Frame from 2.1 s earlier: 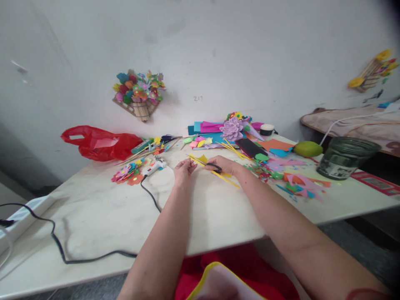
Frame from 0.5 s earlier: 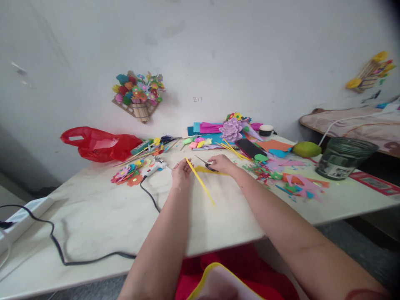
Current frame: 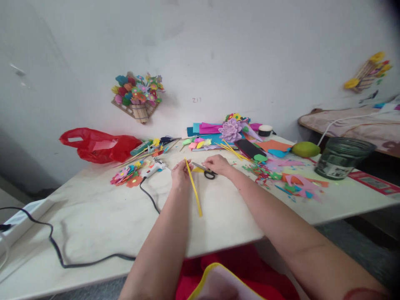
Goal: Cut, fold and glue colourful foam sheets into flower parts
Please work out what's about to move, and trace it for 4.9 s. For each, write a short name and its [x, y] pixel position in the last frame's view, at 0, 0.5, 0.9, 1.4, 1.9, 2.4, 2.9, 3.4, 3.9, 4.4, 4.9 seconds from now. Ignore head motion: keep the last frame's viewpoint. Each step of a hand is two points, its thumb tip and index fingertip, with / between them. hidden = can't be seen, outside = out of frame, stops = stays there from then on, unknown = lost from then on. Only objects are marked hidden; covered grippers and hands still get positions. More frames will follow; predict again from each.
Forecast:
black-handled scissors: [206, 172] [206, 171] [207, 171] [207, 171] [207, 171] [207, 171] [207, 171] [206, 170] [215, 159] [219, 161] [219, 161]
long thin yellow foam strip: [194, 187] [199, 183] [197, 174] [191, 162] [200, 160] hidden hidden hidden hidden hidden hidden
left hand: [186, 161]/[186, 161] [192, 159]/[193, 162] [186, 158]/[187, 161] [178, 158]/[181, 159] [179, 157]/[183, 159] [182, 157]/[187, 159] [184, 158]/[186, 160] [195, 168]/[196, 168] [197, 169]/[197, 169] [202, 169]/[203, 164] [205, 168]/[204, 157]
right hand: [202, 165]/[205, 168] [191, 172]/[196, 176] [193, 173]/[198, 177] [210, 165]/[216, 168] [217, 158]/[220, 160] unknown

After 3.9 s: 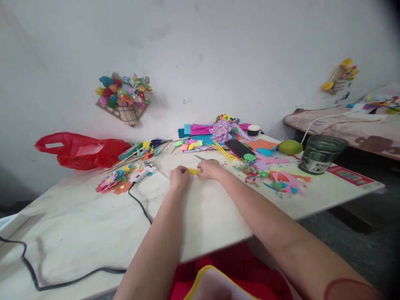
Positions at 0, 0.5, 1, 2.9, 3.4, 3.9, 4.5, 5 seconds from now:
yellow foam offcut: [194, 172] [192, 167] [192, 167] [186, 177] [182, 174] [184, 172] stops
left hand: [189, 171]/[189, 171] [194, 171]/[194, 165] [196, 170]/[195, 159] [187, 159]/[189, 167] [179, 162]/[182, 159] [185, 164]/[187, 163] [183, 160]/[196, 167] [176, 159]/[190, 163]
right hand: [199, 172]/[199, 169] [199, 166]/[195, 166] [195, 164]/[192, 164] [187, 171]/[185, 174] [185, 173]/[182, 167] [186, 171]/[184, 173] [190, 169]/[185, 170] [187, 174]/[181, 170]

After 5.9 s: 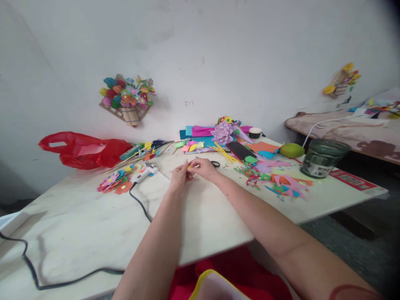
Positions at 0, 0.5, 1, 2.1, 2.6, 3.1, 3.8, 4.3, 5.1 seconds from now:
bunch of yellow foam strips: [224, 152] [224, 152] [224, 152] [224, 152] [224, 152] [224, 152] [219, 151] [220, 149] [216, 142]
left hand: [190, 161]/[192, 169] [190, 160]/[199, 169] [189, 159]/[189, 175] [190, 165]/[192, 167] [193, 163]/[194, 171] [191, 161]/[195, 173] [195, 163]/[197, 171] [198, 164]/[197, 167] [197, 160]/[197, 162]
right hand: [189, 169]/[190, 170] [190, 168]/[192, 169] [190, 171]/[187, 169] [195, 164]/[194, 166] [190, 164]/[194, 168] [193, 166]/[192, 170] [210, 152]/[210, 154] [225, 153]/[226, 150] [222, 147]/[222, 148]

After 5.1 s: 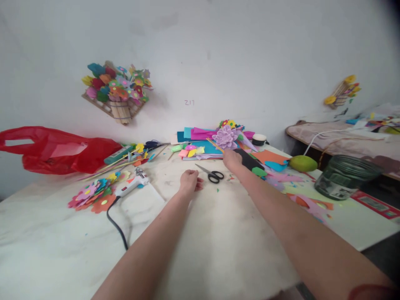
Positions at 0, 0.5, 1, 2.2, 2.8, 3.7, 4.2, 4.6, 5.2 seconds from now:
bunch of yellow foam strips: [220, 149] [221, 144] [224, 153] [202, 167] [201, 168] [190, 167] [192, 161] [192, 158] [214, 152]
left hand: [199, 171]/[198, 172] [199, 168]/[199, 169] [201, 166]/[201, 169] [192, 160]/[196, 167] [191, 161]/[192, 168] [185, 160]/[187, 167] [191, 162]/[191, 165] [187, 160]/[186, 164] [194, 163]/[194, 165]
right hand: [226, 154]/[225, 155] [225, 153]/[225, 154] [228, 157]/[232, 160] [201, 170]/[199, 179] [198, 175]/[200, 181] [194, 177]/[196, 172] [199, 170]/[200, 171] [202, 165]/[201, 164] unknown

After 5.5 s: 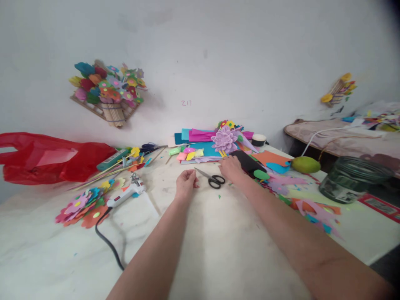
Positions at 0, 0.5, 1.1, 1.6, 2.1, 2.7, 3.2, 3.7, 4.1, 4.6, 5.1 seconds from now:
right hand: [220, 165]/[221, 164] [208, 160]/[207, 161] [210, 157]/[207, 159] [207, 158]/[202, 158] [206, 158]/[201, 158] [199, 158]/[197, 159] [199, 162]/[196, 162] [200, 163]/[198, 164] [200, 161]/[198, 162] stops

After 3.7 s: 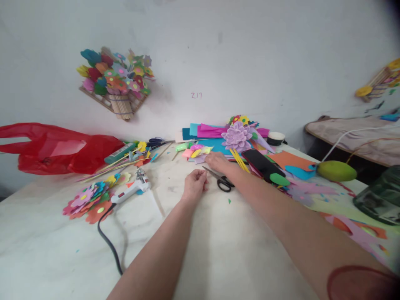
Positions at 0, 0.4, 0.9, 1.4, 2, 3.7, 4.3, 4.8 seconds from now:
lilac foam sheet: [202, 159] [202, 159] [202, 159] [202, 159] [202, 159] [208, 155] [212, 153] [213, 155]
left hand: [208, 172]/[207, 174] [209, 172]/[207, 175] [209, 172]/[207, 175] [209, 172]/[208, 175] [210, 172]/[208, 175] [208, 156]/[208, 159] [210, 157]/[209, 158] [207, 160]/[206, 159]
right hand: [209, 161]/[207, 162] [209, 159]/[206, 160] [206, 155]/[206, 156] [206, 158]/[206, 157] [205, 161]/[207, 159] [207, 163]/[207, 161] [208, 165]/[209, 159] [213, 163]/[207, 154]

